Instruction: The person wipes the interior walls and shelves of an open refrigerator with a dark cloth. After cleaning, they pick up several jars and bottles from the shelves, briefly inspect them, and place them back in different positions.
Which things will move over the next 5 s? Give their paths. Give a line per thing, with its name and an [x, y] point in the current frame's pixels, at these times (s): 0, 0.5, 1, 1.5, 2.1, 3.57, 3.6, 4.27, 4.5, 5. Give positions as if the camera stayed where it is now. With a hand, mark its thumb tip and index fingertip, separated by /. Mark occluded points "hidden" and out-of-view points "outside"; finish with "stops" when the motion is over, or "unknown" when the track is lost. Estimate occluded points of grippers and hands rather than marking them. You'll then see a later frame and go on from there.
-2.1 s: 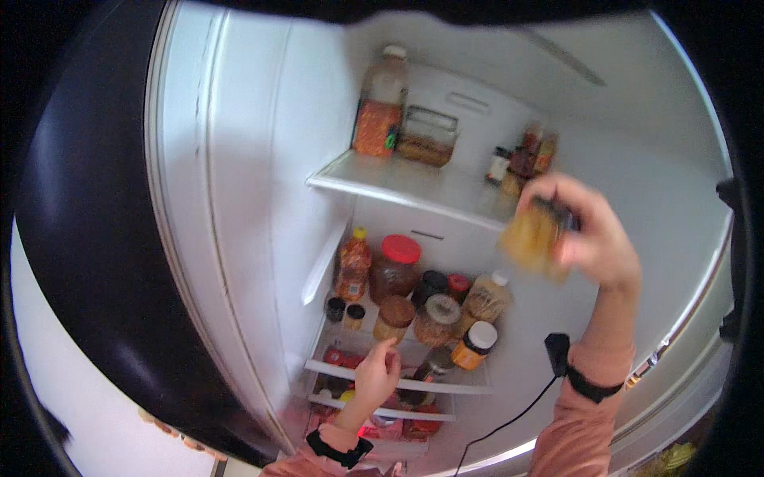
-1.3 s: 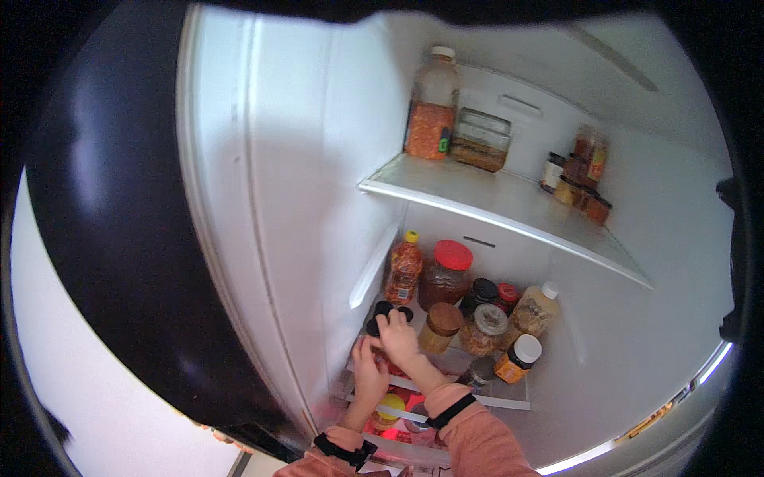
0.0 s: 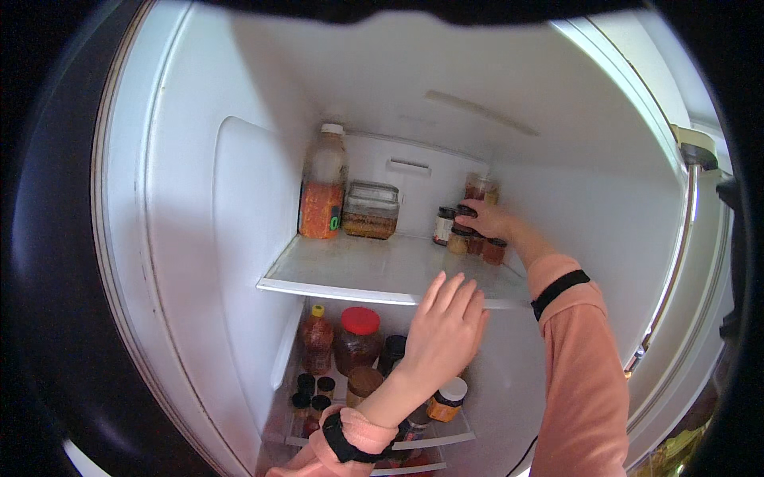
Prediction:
small orange jar with black lid: [466, 218] [476, 229] [408, 388] [331, 412] [310, 416] [296, 412] stops
small yellow jar with black lid: [458, 240] [458, 240] [458, 240] [459, 243] [444, 244] [320, 409] stops
small red sauce jar with black lid: [475, 243] [475, 245] [475, 246] [475, 247] [468, 252] hidden hidden [338, 413] stops
left hand: [483, 314]/[480, 300] [496, 297]/[456, 241] [426, 398]/[406, 361] [347, 418]/[322, 400] [320, 422]/[299, 407] [320, 433]/[317, 423] [320, 432]/[316, 423] [346, 422]/[344, 413] [377, 426]/[378, 417] [403, 428]/[405, 414]
right hand: [457, 223]/[463, 203] [475, 223]/[470, 209] [454, 238]/[470, 232] [454, 236]/[468, 230] [439, 235]/[450, 228] [311, 418]/[328, 398] [311, 418]/[328, 397] [442, 293]/[461, 273] [479, 226]/[495, 215] [490, 255]/[495, 244]

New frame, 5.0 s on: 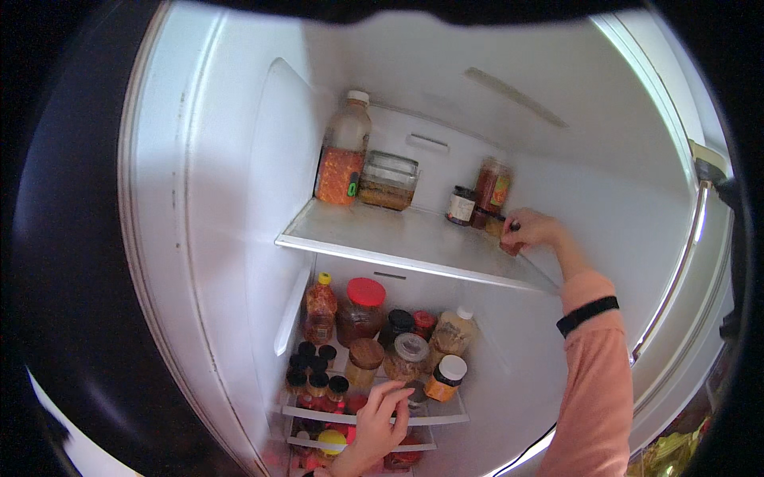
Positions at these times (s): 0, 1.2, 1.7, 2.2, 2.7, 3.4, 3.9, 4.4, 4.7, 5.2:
small orange-red jar with black lid: [512, 238] [356, 368] [351, 367] stops
large chili jar with green label and silver lid: [493, 185] [493, 185] [493, 185] [493, 185] [495, 187] [494, 198] [517, 198] [377, 410] [360, 417] [381, 433]
left hand: [405, 403]/[409, 389] [339, 396]/[337, 380] [337, 392]/[337, 376] [348, 396]/[346, 375] [374, 409]/[373, 392] [379, 411]/[382, 397] [406, 414]/[407, 391] [312, 415]/[372, 386] [312, 404]/[368, 406] [336, 408]/[401, 421]
right hand: [502, 237]/[507, 228] [355, 377]/[354, 369] [349, 369]/[343, 347] [495, 194]/[513, 173] [493, 189]/[507, 162] [486, 167]/[520, 154] [537, 169]/[564, 167] [414, 424]/[445, 328] [413, 406]/[418, 352] [419, 416]/[424, 376]

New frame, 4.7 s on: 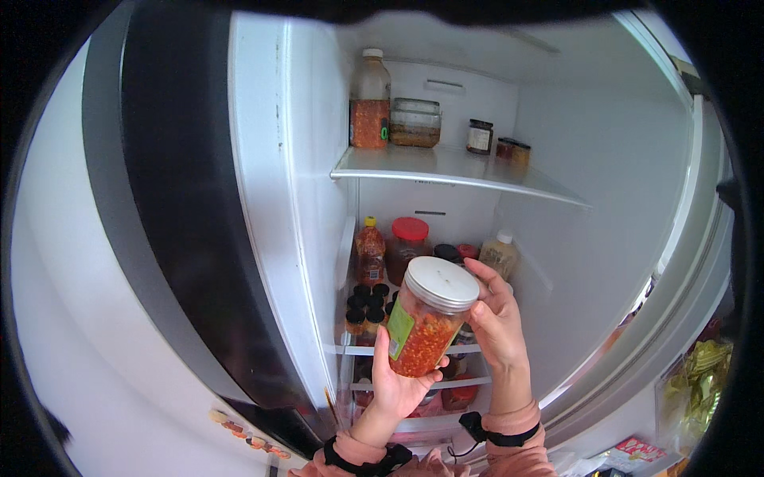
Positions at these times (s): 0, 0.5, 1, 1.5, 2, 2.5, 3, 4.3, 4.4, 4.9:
large chili jar with green label and silver lid: [427, 317] [444, 330] [455, 388] [479, 371] [482, 349] stops
small dark red jar with black lid: [505, 149] [505, 149] [505, 149] [505, 149] [505, 149] [505, 149] [505, 153] [492, 155] stops
small amber jar with black lid: [521, 155] [521, 155] [521, 155] [521, 155] [521, 155] [521, 155] [521, 159] [519, 168] stops
left hand: [377, 328]/[429, 322] [399, 330]/[460, 334] [422, 382]/[453, 398] [420, 404]/[423, 406] [460, 372]/[463, 371] [493, 190]/[486, 176] [492, 204]/[483, 191] stops
right hand: [472, 306]/[468, 262] [477, 321]/[477, 287] [450, 403]/[474, 364] [462, 372]/[491, 357] [459, 378]/[469, 359] [514, 133]/[526, 131] [500, 153]/[518, 143] [481, 148]/[495, 143] [481, 148]/[491, 143] [477, 158]/[486, 151]

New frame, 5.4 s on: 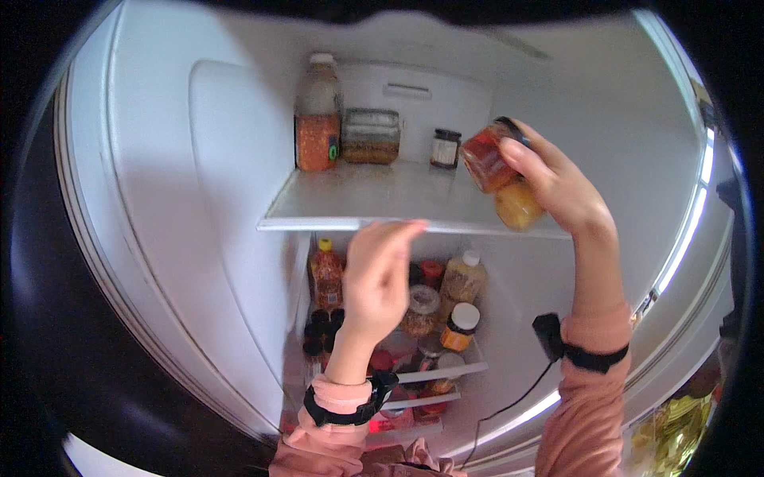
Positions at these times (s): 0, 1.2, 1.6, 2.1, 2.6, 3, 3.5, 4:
small dark red jar with black lid: [489, 153] [372, 345] [369, 348] [369, 348] [369, 348] [369, 348] hidden hidden
small amber jar with black lid: [518, 203] hidden [398, 352] [396, 349] [395, 350] [395, 350] hidden hidden
dark jar with white label: [445, 149] [445, 149] [445, 149] [445, 149] [449, 154] [453, 131] [428, 298] [419, 356]
left hand: [399, 249]/[408, 227] [369, 365]/[362, 346] [405, 361]/[393, 351] [404, 359]/[392, 357] [404, 362]/[395, 362] [401, 365]/[392, 364] [388, 369]/[380, 308] [366, 345]/[431, 358]
right hand: [501, 156]/[490, 142] [374, 356]/[385, 328] [459, 287]/[479, 266] [450, 146]/[469, 123] [438, 142]/[451, 132] [452, 105]/[464, 111] [439, 248]/[465, 249] [411, 336]/[445, 326]

